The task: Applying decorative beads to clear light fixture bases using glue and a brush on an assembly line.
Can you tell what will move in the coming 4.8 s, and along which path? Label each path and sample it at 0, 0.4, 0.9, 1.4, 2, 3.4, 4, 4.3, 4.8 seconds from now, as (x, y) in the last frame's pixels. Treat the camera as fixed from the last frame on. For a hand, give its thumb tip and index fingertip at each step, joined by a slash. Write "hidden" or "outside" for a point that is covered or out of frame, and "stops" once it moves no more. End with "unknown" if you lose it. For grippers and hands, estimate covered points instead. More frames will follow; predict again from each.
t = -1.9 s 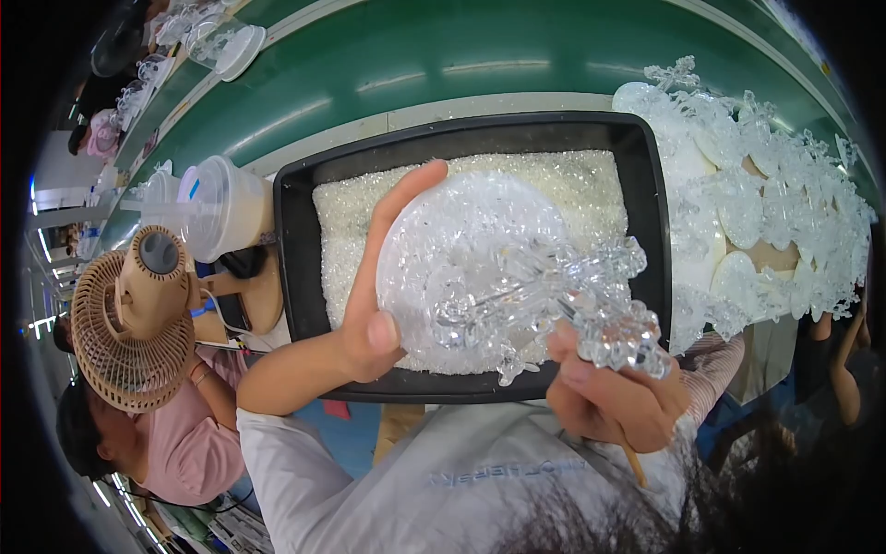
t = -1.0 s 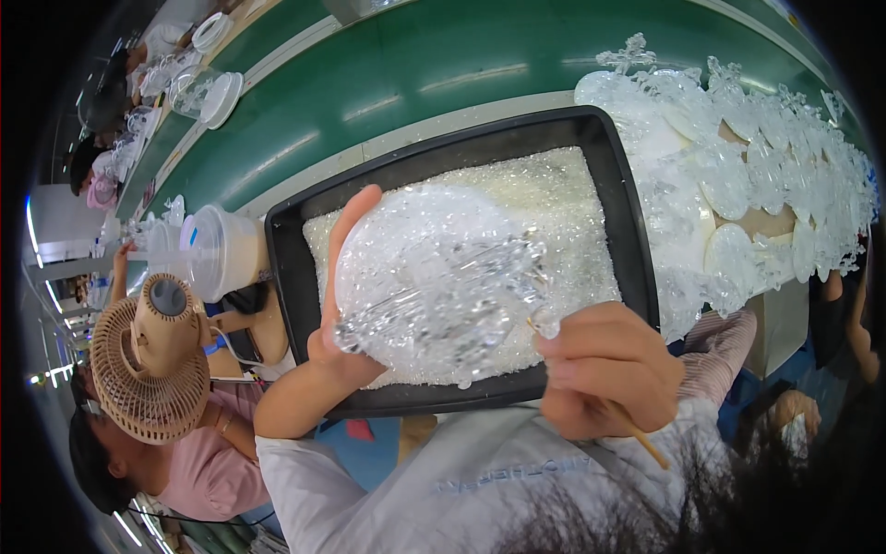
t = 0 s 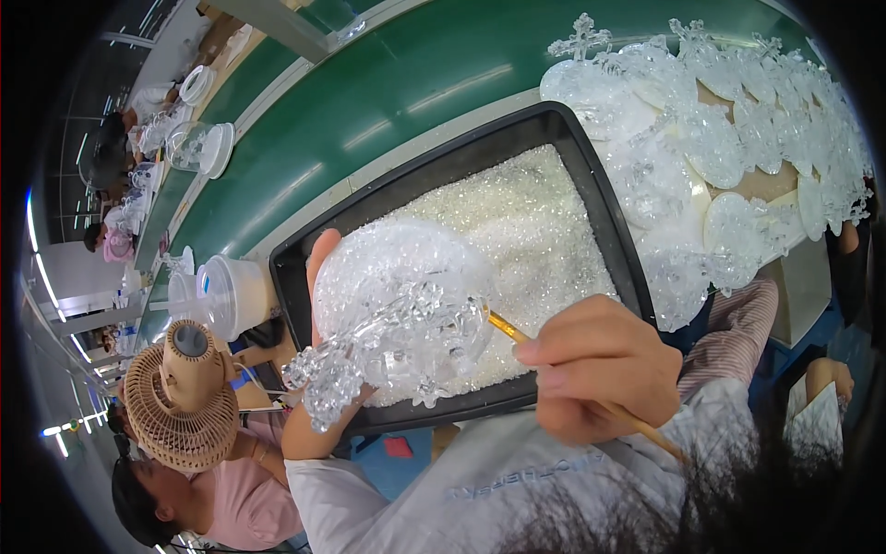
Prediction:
small wooden brush with gold ferrule: (581, 381) (569, 382) (570, 392) (560, 397) (557, 387) (565, 407) (568, 405) (566, 418) (545, 418)
clear cross ornament on round base: (399, 312) (391, 333) (404, 361) (414, 375) (423, 377) (413, 310) stops
left hand: (291, 267)/(351, 239) (337, 328)/(327, 255) (315, 371)/(355, 264) (320, 395)/(369, 278) (326, 398)/(386, 277) (334, 362)/(365, 225) (331, 362)/(353, 226) stops
right hand: (536, 370)/(546, 369) (535, 395)/(549, 386) (533, 416)/(552, 398) (527, 426)/(542, 407) (529, 406)/(543, 394) (516, 403)/(541, 408) (518, 382)/(532, 377) (511, 420)/(535, 407) (500, 434)/(525, 415)

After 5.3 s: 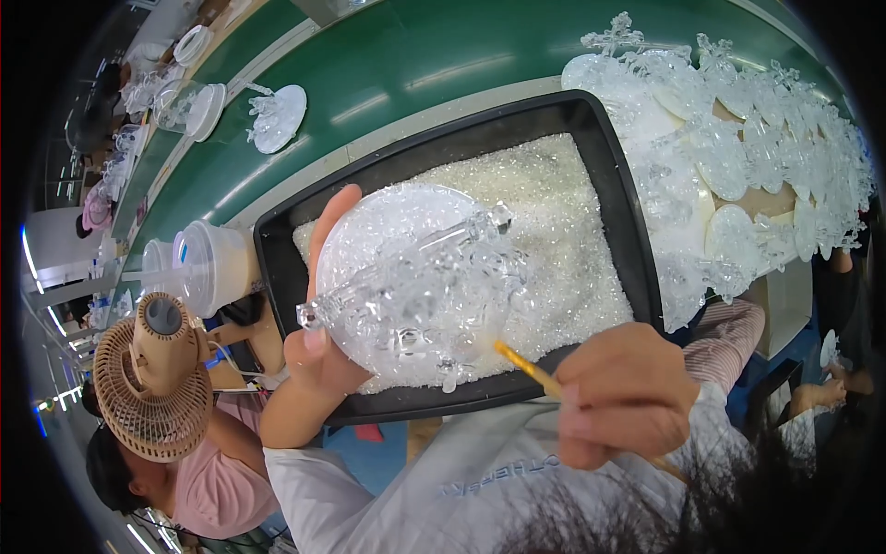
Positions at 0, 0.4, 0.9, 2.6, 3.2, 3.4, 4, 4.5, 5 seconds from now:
small wooden brush with gold ferrule: (584, 410) (587, 398) (554, 397) (523, 433) (536, 431) (541, 432) (558, 435) (599, 475) hidden
clear cross ornament on round base: (417, 286) (414, 284) (436, 289) (446, 289) (433, 281) (431, 279) (421, 265) (461, 323) (842, 247)
right hand: (541, 442)/(568, 424) (548, 415)/(573, 406) (521, 420)/(552, 415) (494, 432)/(495, 440) (502, 428)/(509, 438) (502, 422)/(515, 432) (511, 429)/(532, 425) (560, 403)/(549, 387) unknown

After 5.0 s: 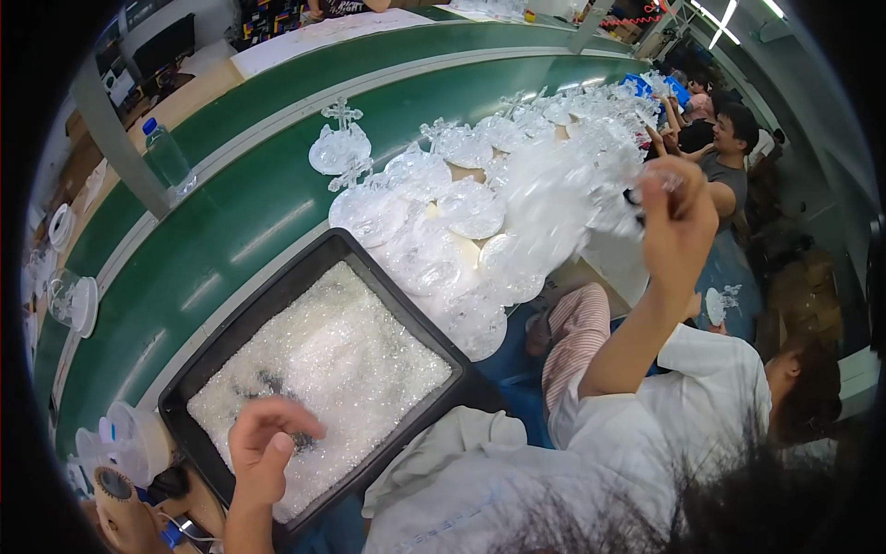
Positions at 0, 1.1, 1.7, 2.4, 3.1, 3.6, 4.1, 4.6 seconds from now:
small wooden brush with gold ferrule: hidden (439, 52) (369, 60) (307, 290) (358, 339) (379, 400) (372, 392) (423, 351)
clear cross ornament on round base: (339, 144) (339, 144) (346, 96) (313, 353) (364, 354) (350, 384) (354, 358) (344, 365)
left hand: (278, 446)/(281, 391) (310, 431)/(313, 427) (318, 408)/(315, 395) (338, 437)/(325, 384) (342, 445)/(311, 371) (344, 437)/(313, 372) (347, 431)/(316, 361) (281, 410)/(300, 356)
right hand: (634, 178)/(638, 169) (441, 75)/(443, 57) (392, 56)/(387, 53) (321, 281)/(313, 281) (391, 345)/(360, 328) (372, 401)/(353, 374) (363, 391)/(349, 380) (382, 360)/(362, 352)

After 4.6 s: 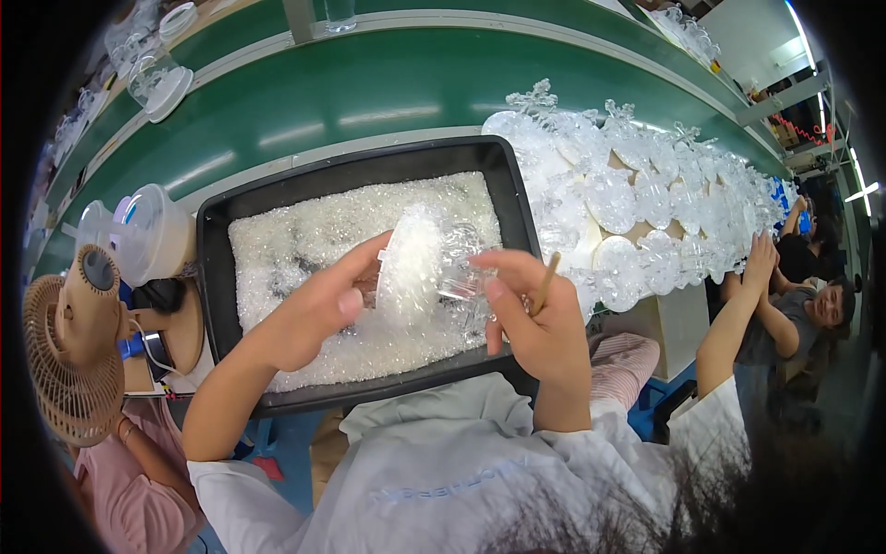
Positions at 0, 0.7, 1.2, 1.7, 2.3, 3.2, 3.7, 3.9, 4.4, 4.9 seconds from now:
small wooden brush with gold ferrule: (537, 302) (549, 299) (545, 300) (543, 301) (564, 292) (518, 340) (516, 331) (504, 336) (496, 353) (507, 344)
clear cross ornament on round base: (432, 270) (436, 255) (422, 261) (418, 258) (385, 272) (362, 299) (359, 302) (361, 305) (367, 302) (349, 305)
left hand: (363, 280)/(399, 236) (370, 329)/(390, 196) (327, 313)/(359, 196) (341, 347)/(378, 217) (292, 230)/(390, 216) (253, 241)/(372, 213) (260, 240)/(373, 222) (268, 244)/(373, 222) (279, 248)/(380, 220) (224, 243)/(377, 217)
right hand: (492, 287)/(473, 268) (514, 269)/(513, 271) (507, 272)/(510, 284) (509, 276)/(511, 288) (546, 265)/(480, 219) (473, 344)/(477, 332) (467, 339)/(476, 314) (461, 330)/(467, 309) (446, 323)/(459, 312) (454, 321)/(468, 310)

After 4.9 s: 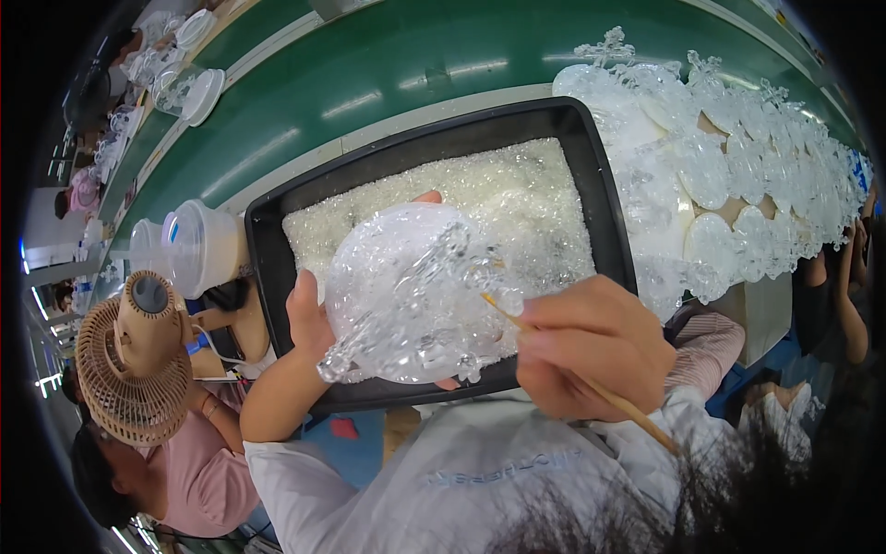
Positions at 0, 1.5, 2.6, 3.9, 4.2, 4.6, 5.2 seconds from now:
small wooden brush with gold ferrule: (577, 371) (603, 363) (614, 365) (553, 383) (550, 378) (579, 377) (592, 386)
clear cross ornament on round base: (415, 294) (420, 369) (426, 375) (436, 303) (437, 301) stops
left hand: (255, 270)/(434, 207) (313, 331)/(463, 283) (323, 333)/(474, 292) (327, 266)/(447, 209) (330, 281)/(444, 204) unknown
right hand: (521, 337)/(535, 333) (554, 375)/(564, 364) (561, 374)/(583, 359) (491, 362)/(524, 344) (481, 357)/(519, 336) (495, 361)/(539, 339) (534, 384)/(563, 361)

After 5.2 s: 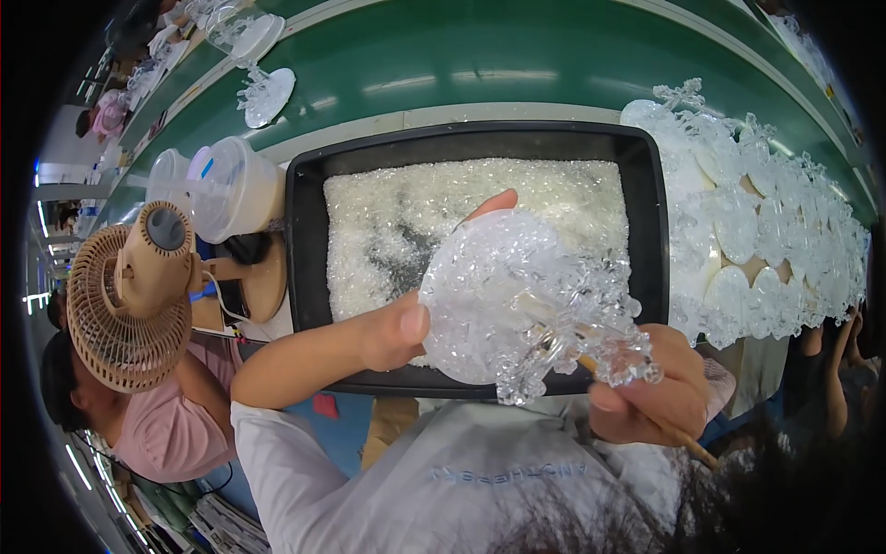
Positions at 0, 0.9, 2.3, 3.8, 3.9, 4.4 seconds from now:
small wooden brush with gold ferrule: (640, 407) (564, 422) (628, 434) (637, 397) (642, 398) (633, 400)
clear cross ornament on round base: (512, 302) (520, 283) (513, 289) (508, 301) (502, 299) (483, 282)
left hand: (424, 316)/(509, 200) (432, 310)/(482, 181) (449, 311)/(474, 181) (438, 305)/(485, 189) (422, 303)/(484, 191) (382, 257)/(467, 182)
right hand: (585, 399)/(619, 381) (514, 417)/(555, 413) (558, 388)/(595, 384) (582, 341)/(620, 345) (585, 342)/(623, 343) (582, 368)/(630, 368)

